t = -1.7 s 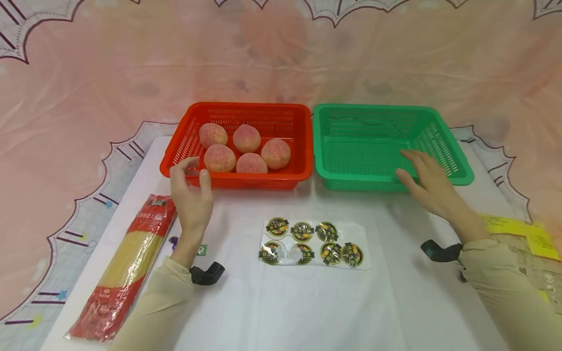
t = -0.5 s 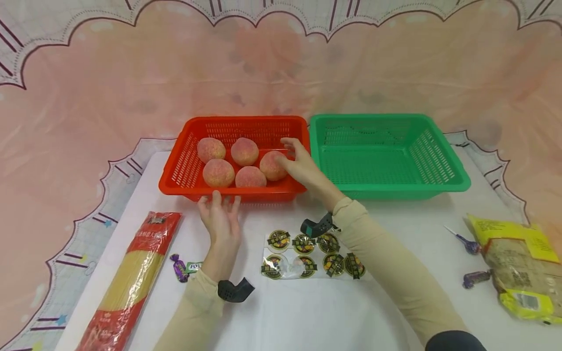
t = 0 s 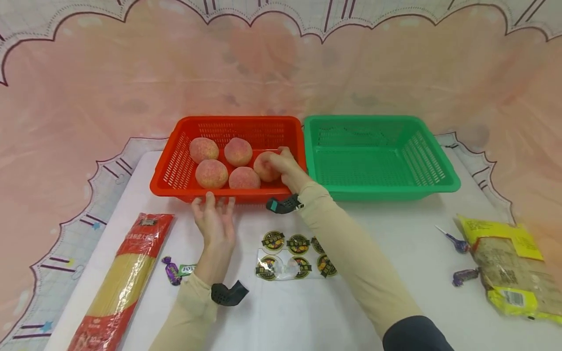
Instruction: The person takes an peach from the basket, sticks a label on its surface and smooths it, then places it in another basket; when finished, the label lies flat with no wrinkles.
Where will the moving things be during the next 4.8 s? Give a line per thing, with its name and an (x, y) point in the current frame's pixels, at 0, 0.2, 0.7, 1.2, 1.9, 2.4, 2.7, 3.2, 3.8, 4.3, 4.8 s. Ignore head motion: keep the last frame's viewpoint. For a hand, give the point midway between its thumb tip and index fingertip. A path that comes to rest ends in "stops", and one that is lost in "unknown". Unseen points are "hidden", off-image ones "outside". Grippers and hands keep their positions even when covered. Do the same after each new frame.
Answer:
pink peach: (267, 167) (266, 166) (263, 163) (271, 151) (310, 168) (310, 211) (307, 221) (309, 214) (307, 212) stops
round black and gold sticker: (273, 241) (273, 241) (273, 241) (273, 241) (273, 241) (273, 241) (273, 241) (273, 241) (272, 239) (301, 218) (310, 218)
left hand: (200, 190) (201, 191) (201, 190) (200, 190) (202, 189) (202, 190) (203, 190) (258, 210) (265, 236) (293, 217) (301, 219)
right hand: (265, 154) (261, 160) (258, 153) (268, 140) (309, 159) (311, 204) (304, 213) (306, 205) (315, 210) (317, 220) (308, 224)

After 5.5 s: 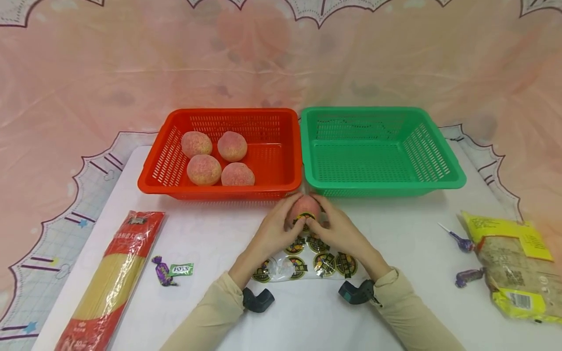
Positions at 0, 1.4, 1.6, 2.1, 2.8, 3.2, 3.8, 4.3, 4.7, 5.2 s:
pink peach: (305, 212) (301, 214) (301, 214) (300, 216) (307, 223) (333, 180) (340, 127) (335, 136) (334, 142) (334, 144)
round black and gold sticker: (305, 219) (301, 221) (300, 220) (303, 221) (314, 232) (341, 184) (350, 124) (346, 133) (342, 142) (343, 143)
left hand: (297, 207) (298, 212) (299, 211) (298, 208) (309, 216) (328, 168) (334, 116) (330, 128) (326, 134) (324, 128)
right hand: (302, 206) (301, 204) (299, 205) (305, 200) (398, 186) stops

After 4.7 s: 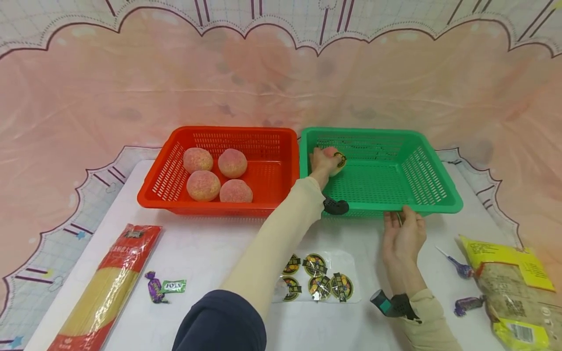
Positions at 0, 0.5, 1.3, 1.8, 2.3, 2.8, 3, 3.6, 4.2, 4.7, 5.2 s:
pink peach: (232, 163) (232, 163) (232, 163) (232, 163) (232, 163) (232, 163) (232, 163) (232, 163) (231, 163) (235, 157) (242, 150)
left hand: (324, 152) (322, 146) (298, 172) (253, 217) (203, 204) stops
right hand: (399, 203) (398, 205) (397, 208) (384, 207) (322, 167) (274, 139) (259, 136) (237, 141) (225, 156) (229, 147) (237, 139)

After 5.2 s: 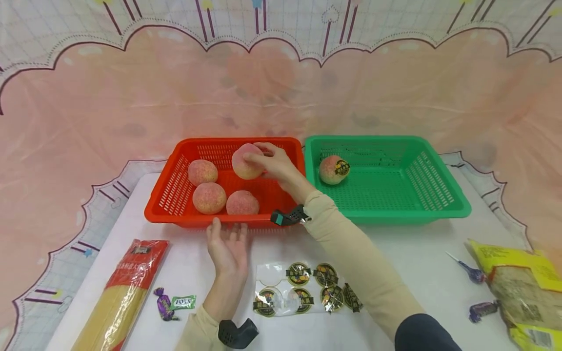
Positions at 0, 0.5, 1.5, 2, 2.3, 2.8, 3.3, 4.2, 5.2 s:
pink peach: (249, 161) (291, 187) (316, 247) (320, 242) (316, 242) (310, 243) stops
round black and gold sticker: (298, 273) (298, 273) (298, 273) (298, 273) (296, 272) (291, 276) (295, 272) (309, 251) (312, 250)
left hand: (212, 217) (212, 215) (232, 223) (294, 256) (294, 269) (290, 274) (293, 266) (300, 238) (300, 236)
right hand: (243, 150) (292, 174) (316, 235) (317, 231) (316, 233) (312, 237) (319, 233) (313, 249) (309, 235)

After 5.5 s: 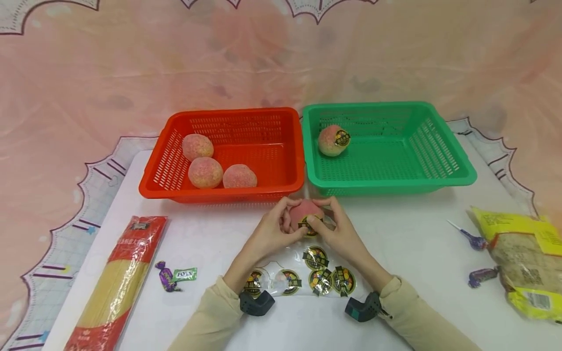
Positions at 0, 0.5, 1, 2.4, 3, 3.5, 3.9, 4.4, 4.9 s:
pink peach: (306, 217) (306, 219) (305, 219) (306, 221) (306, 223) (346, 195) (368, 135) (372, 122) (370, 127)
round black and gold sticker: (310, 224) (306, 228) (307, 228) (308, 227) (315, 230) (355, 200) (380, 133) (384, 120) (382, 125)
left hand: (300, 217) (302, 220) (296, 214) (298, 219) (306, 217) (341, 186) (364, 122) (369, 111) (366, 116)
right hand: (305, 210) (305, 212) (304, 215) (316, 205) (406, 179) stops

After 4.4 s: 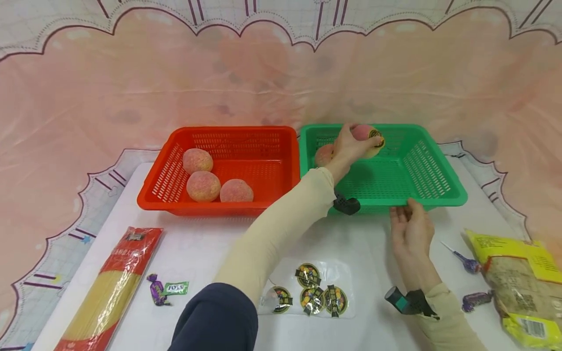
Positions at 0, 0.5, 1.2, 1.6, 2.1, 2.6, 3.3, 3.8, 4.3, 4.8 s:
pink peach: (365, 140) (364, 145) (365, 152) (363, 157) (359, 160) stops
round black and gold sticker: (377, 138) (375, 144) (374, 152) (373, 158) (367, 159) stops
left hand: (362, 130) (360, 135) (360, 144) (360, 151) (366, 134) (345, 139) (232, 219) (211, 209) (209, 208) (213, 211)
right hand: (403, 195) (402, 196) (405, 196) (404, 196) (404, 195) (403, 196) (400, 212) (323, 167) (260, 162) (237, 180)

